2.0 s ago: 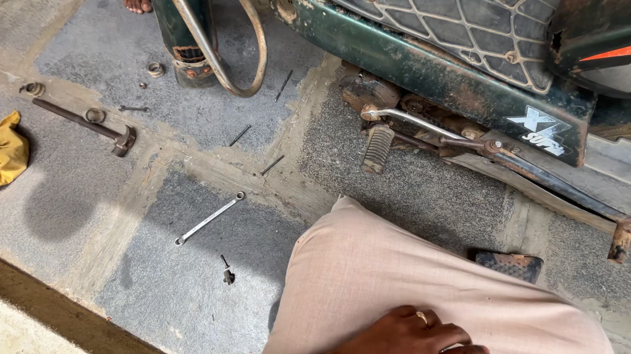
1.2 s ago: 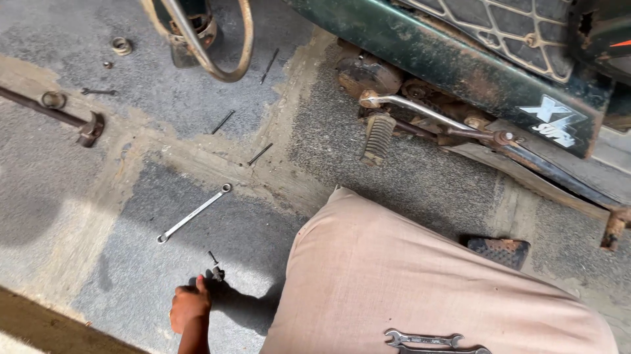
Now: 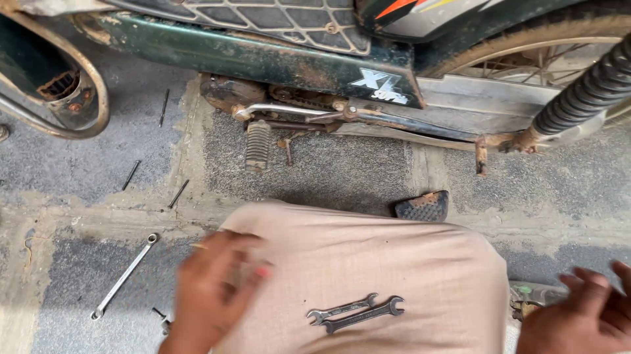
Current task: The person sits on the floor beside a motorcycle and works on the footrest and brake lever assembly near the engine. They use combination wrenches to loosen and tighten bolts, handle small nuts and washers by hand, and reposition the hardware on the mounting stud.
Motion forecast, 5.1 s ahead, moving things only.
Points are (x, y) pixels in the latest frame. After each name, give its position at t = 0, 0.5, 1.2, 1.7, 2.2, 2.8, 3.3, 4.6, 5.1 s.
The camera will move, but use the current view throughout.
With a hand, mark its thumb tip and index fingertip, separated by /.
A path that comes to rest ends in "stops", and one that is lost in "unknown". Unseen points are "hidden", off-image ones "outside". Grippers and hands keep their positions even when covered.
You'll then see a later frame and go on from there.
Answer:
dark open-end wrench: (364, 315) (381, 304) (381, 292) (400, 280) (401, 284) (403, 285) stops
small silver open-end wrench: (342, 309) (359, 305) (382, 299) (400, 286) (402, 290) (404, 290) (405, 289) (400, 285) (394, 292)
left hand: (270, 264)/(260, 244) (374, 324)/(357, 293) (387, 310)/(378, 292) (409, 300)/(403, 291) (405, 302)/(401, 294) (407, 304)/(406, 289) (408, 300)/(406, 280) (403, 290)/(402, 275) (402, 291)/(402, 278)
right hand: (598, 281)/(614, 267) (478, 246)/(480, 239) (478, 250)/(474, 242) (480, 256)/(472, 247) (468, 271)/(457, 254) (465, 268)/(458, 256) (467, 263)/(459, 256) (464, 274)/(456, 258) (452, 275)/(454, 263)

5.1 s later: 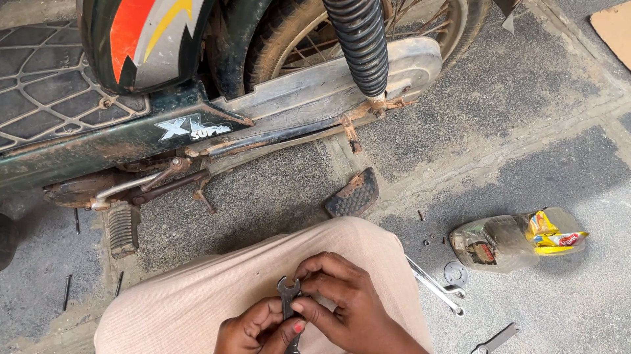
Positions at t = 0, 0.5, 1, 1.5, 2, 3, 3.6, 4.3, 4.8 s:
small silver open-end wrench: (299, 322) (300, 329) (315, 307) (401, 283) (421, 256) (414, 268) (404, 277) (404, 277) hidden
long grey lower chain guard: (278, 147) (278, 147) (278, 147) (278, 147) (278, 147) (278, 147) (293, 150) (295, 150) (298, 163)
left hand: (298, 322)/(297, 307) (298, 321)/(297, 311) (298, 313)/(300, 301) (294, 295)/(296, 276) (263, 245)/(267, 230) (235, 184)/(206, 172) (237, 197)/(202, 177) (213, 190)/(210, 195) (228, 208)/(217, 198)
right hand: (296, 308)/(301, 291) (302, 295)/(305, 287) (315, 279)/(316, 278) (419, 232)/(401, 235) (434, 230)/(429, 223) (417, 267)/(415, 255) (413, 245)/(418, 234) (416, 246)/(412, 237) (408, 258)/(409, 255)

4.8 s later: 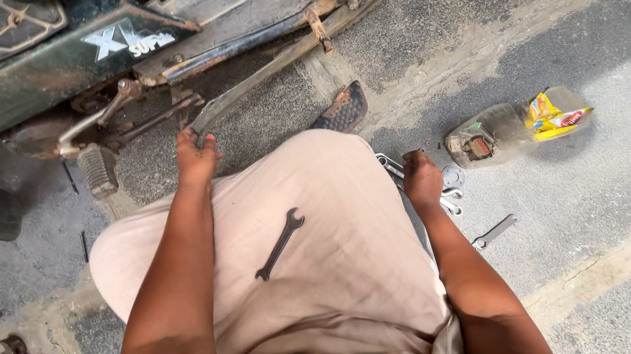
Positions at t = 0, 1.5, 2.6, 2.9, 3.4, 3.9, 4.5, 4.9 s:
long grey lower chain guard: (271, 71) (201, 80) (190, 54) (189, 52) hidden hidden hidden hidden
left hand: (209, 137)/(195, 129) (198, 108)/(190, 113) (187, 97)/(180, 98) (186, 97)/(181, 100) (187, 99)/(182, 102) (199, 114)/(194, 119) (218, 120)/(202, 109) (216, 116)/(204, 107)
right hand: (407, 161)/(408, 158) (234, 98)/(231, 90) (228, 88)/(228, 88) (225, 89)/(226, 89) (225, 89)/(227, 90) (228, 88)/(228, 89) (231, 89)/(233, 90) (225, 94)/(230, 90)

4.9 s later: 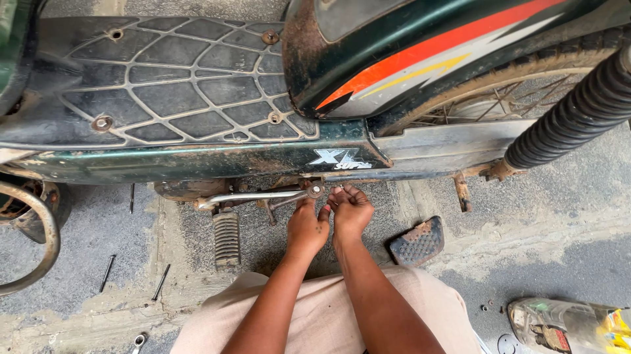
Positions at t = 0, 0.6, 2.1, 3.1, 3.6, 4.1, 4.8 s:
left hand: (325, 207)/(313, 192) (325, 205)/(314, 199) (325, 207)/(314, 204) stops
right hand: (337, 189)/(341, 186) (341, 185)/(332, 193) (343, 189)/(340, 188) (335, 199)/(340, 193) (342, 188)/(333, 194) (335, 196)/(346, 191) (349, 191)/(329, 195)

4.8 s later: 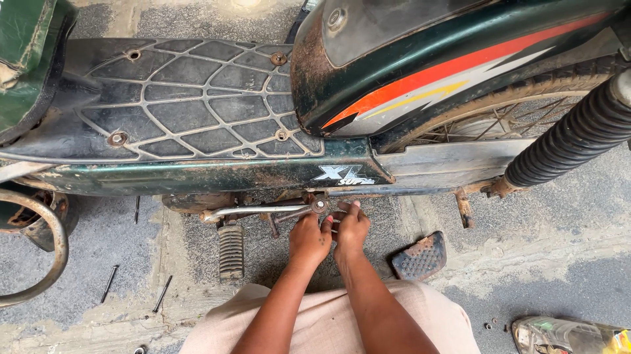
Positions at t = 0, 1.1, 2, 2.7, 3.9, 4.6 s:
left hand: (328, 219)/(320, 219) (327, 220)/(320, 219) (325, 221)/(313, 204) (327, 219)/(310, 197) (326, 219)/(321, 216) (326, 220)/(311, 200)
right hand: (354, 201)/(334, 205) (336, 205)/(347, 202) (346, 201)/(340, 205) (349, 200)/(336, 206) (348, 200)/(336, 204) (346, 205)/(346, 204)

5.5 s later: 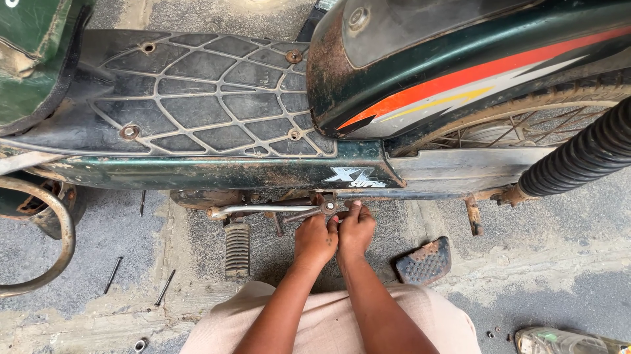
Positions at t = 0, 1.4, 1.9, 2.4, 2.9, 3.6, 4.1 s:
left hand: (334, 219)/(317, 200) (334, 218)/(320, 198) (334, 216)/(326, 209) (334, 217)/(319, 197) (334, 218)/(328, 218) (334, 219)/(329, 215) (332, 219)/(324, 208)

